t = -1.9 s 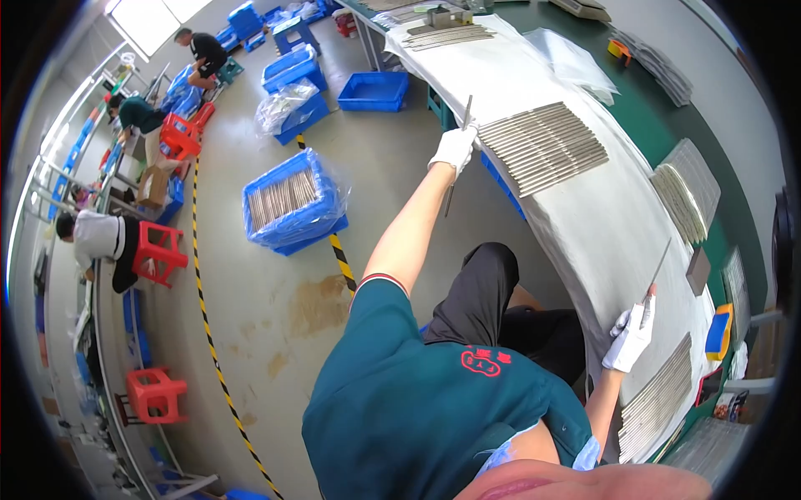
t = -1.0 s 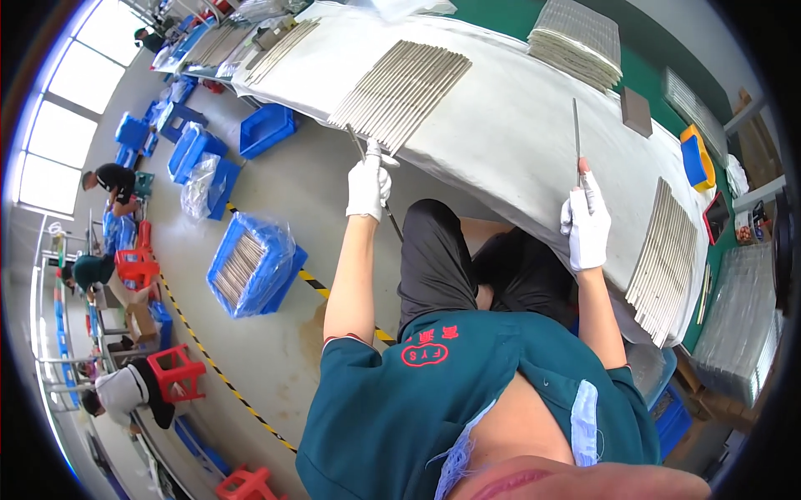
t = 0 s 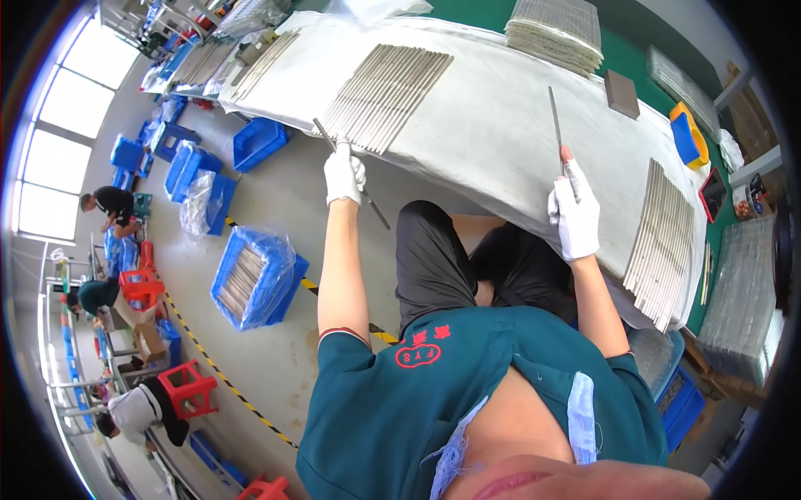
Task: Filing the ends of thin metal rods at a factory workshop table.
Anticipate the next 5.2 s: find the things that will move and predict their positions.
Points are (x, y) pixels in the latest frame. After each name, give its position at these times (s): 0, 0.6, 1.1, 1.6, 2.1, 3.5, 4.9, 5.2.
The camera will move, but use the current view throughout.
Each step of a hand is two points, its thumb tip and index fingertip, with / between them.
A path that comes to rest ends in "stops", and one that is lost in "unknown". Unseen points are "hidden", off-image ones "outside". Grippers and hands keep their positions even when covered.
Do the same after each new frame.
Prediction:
flat metal hand file: (558, 135) (557, 136) (525, 193) (509, 215) (563, 155) (551, 219) (549, 213) (532, 221)
thin metal rod: (350, 174) (347, 237) (430, 232) (438, 234) (454, 234) (452, 225) stops
left hand: (337, 134)/(356, 154) (341, 194)/(356, 213) (442, 203)/(448, 219) (451, 213)/(459, 223) (469, 220)/(477, 225) (493, 210)/(489, 209) (496, 217)/(494, 212) (499, 217)/(495, 213)
right hand: (559, 180)/(561, 153) (555, 180)/(557, 152) (519, 235)/(519, 207) (509, 241)/(495, 242) (557, 215)/(550, 190) (553, 269)/(556, 235) (553, 267)/(556, 232) (546, 271)/(541, 237)

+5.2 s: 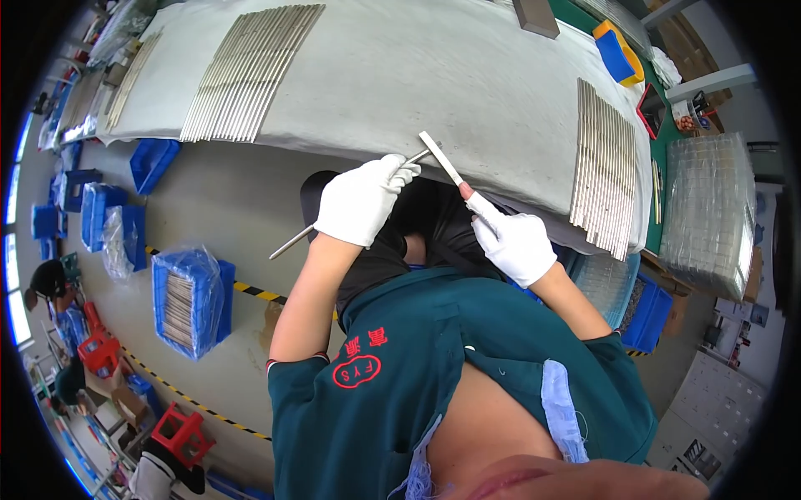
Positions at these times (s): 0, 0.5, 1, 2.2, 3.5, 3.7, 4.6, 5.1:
flat metal hand file: (449, 170) (449, 167) (457, 144) (449, 171) (439, 148) (463, 144) (442, 142) (459, 134)
thin metal rod: (353, 201) (353, 199) (358, 199) (358, 199) (361, 202) (389, 204) (423, 224) (423, 218)
left hand: (409, 174)/(404, 170) (404, 175)/(401, 168) (409, 176)/(405, 168) (408, 172)/(406, 165) (410, 173)/(411, 167) (418, 174)/(422, 176) (436, 174)/(447, 174) (436, 175)/(447, 173)
right hand: (479, 222)/(464, 185) (479, 214)/(460, 179) (481, 199)/(470, 164) (479, 217)/(456, 185) (475, 202)/(453, 166) (475, 201)/(472, 160) (464, 204)/(451, 162) (468, 191)/(462, 149)

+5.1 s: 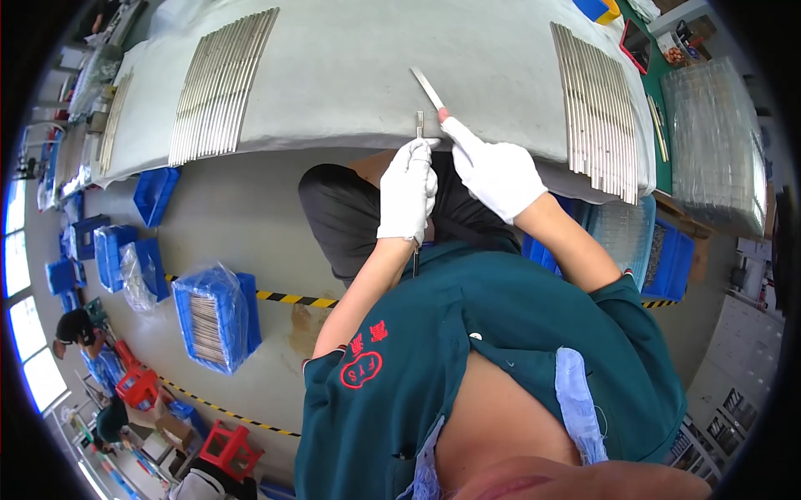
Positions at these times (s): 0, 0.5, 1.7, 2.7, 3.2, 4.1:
flat metal hand file: (436, 101) (424, 114) (571, 97) (463, 116) (446, 126) (451, 139)
thin metal rod: (417, 194) (417, 195) (562, 79) (558, 85) stops
thin metal rod: hidden hidden (259, 70) (376, 153) (352, 180) (352, 185)
left hand: (422, 148)/(433, 144) (417, 146)/(431, 145) (304, 96)/(284, 101) (375, 163)/(378, 155) (368, 174)/(366, 159) (387, 161)/(386, 149)
right hand: (458, 158)/(441, 116) (454, 167)/(438, 122) (564, 132)/(564, 104) (495, 166)/(481, 127) (485, 182)/(466, 141) (492, 181)/(465, 147)

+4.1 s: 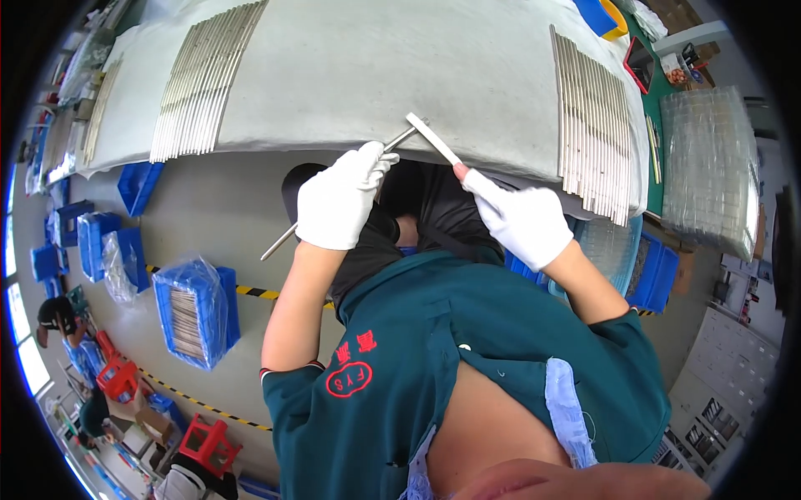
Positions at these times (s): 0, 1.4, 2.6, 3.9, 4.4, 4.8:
flat metal hand file: (443, 149) (438, 150) (422, 119) (445, 127) (427, 130) (423, 116)
thin metal rod: (339, 190) (341, 185) (341, 186) (402, 202) stops
left hand: (376, 168)/(376, 154) (379, 164)/(374, 148) (385, 162)/(381, 149) (413, 163)/(423, 155) stops
right hand: (482, 194)/(457, 159) (475, 193)/(448, 164) (462, 177)/(437, 146) (464, 189)/(454, 145) (458, 187)/(437, 146) (456, 184)/(436, 140)

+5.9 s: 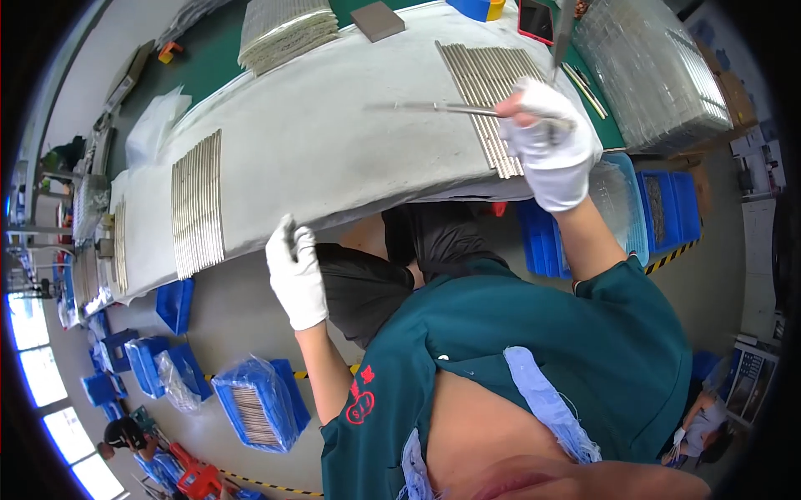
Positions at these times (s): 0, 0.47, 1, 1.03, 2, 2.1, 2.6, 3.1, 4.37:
flat metal hand file: (562, 37) (459, 100) (339, 127) (341, 127) (393, 82) (395, 85) (392, 95) (394, 99) (392, 102)
thin metal rod: (473, 110) (443, 98) (453, 104) stops
left hand: (306, 233)/(289, 219) (254, 244)/(236, 230) (227, 223)/(217, 210) (226, 226)/(219, 210) (269, 238)/(248, 224) (270, 214)/(254, 202) (262, 201)/(249, 182) (239, 213)/(225, 200) (236, 178)/(216, 182)
right hand: (493, 117)/(485, 110) (463, 162)/(463, 137) (355, 174)/(347, 153) (352, 172)/(345, 151) (413, 127)/(406, 91) (412, 129)/(405, 95) (408, 144)/(403, 108) (412, 153)/(404, 113) (411, 154)/(404, 117)

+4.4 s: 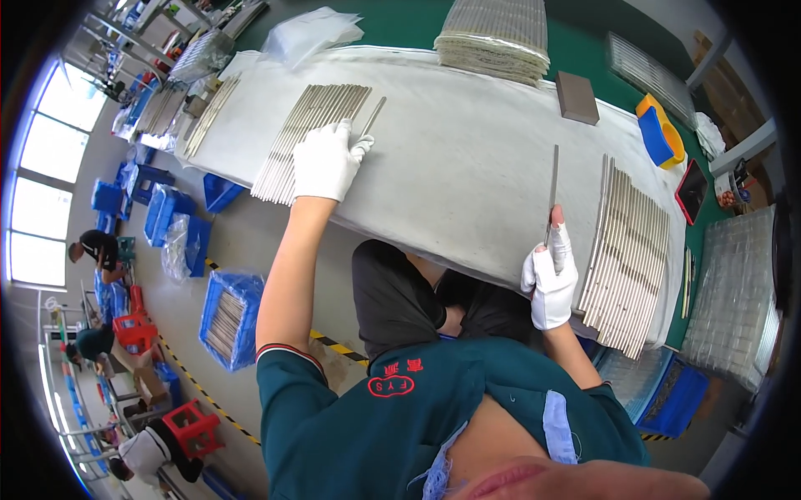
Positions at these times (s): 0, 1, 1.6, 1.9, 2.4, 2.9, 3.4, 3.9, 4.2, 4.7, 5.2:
flat metal hand file: (553, 190) (504, 246) (488, 263) (487, 263) (490, 241) (481, 251) (496, 243) (486, 263) (487, 263) (492, 237) (481, 224)
thin metal rod: (359, 140) (388, 264) (403, 277) (401, 279) (401, 278) (401, 277) (403, 277) stops
left hand: (370, 141)/(348, 129) (435, 247)/(433, 242) (453, 265)/(450, 257) (450, 267)/(447, 261) (448, 266)/(447, 258) (445, 265)/(446, 256) (449, 266)/(448, 256) (453, 267)/(452, 256) stops
right hand: (536, 247)/(552, 209) (513, 297)/(514, 258) (506, 311)/(496, 276) (507, 309)/(492, 279) (508, 298)/(499, 265) (501, 301)/(489, 270) (506, 296)/(499, 264) (505, 307)/(492, 275) (505, 305)/(491, 275) (511, 291)/(500, 261) (506, 286)/(496, 257)

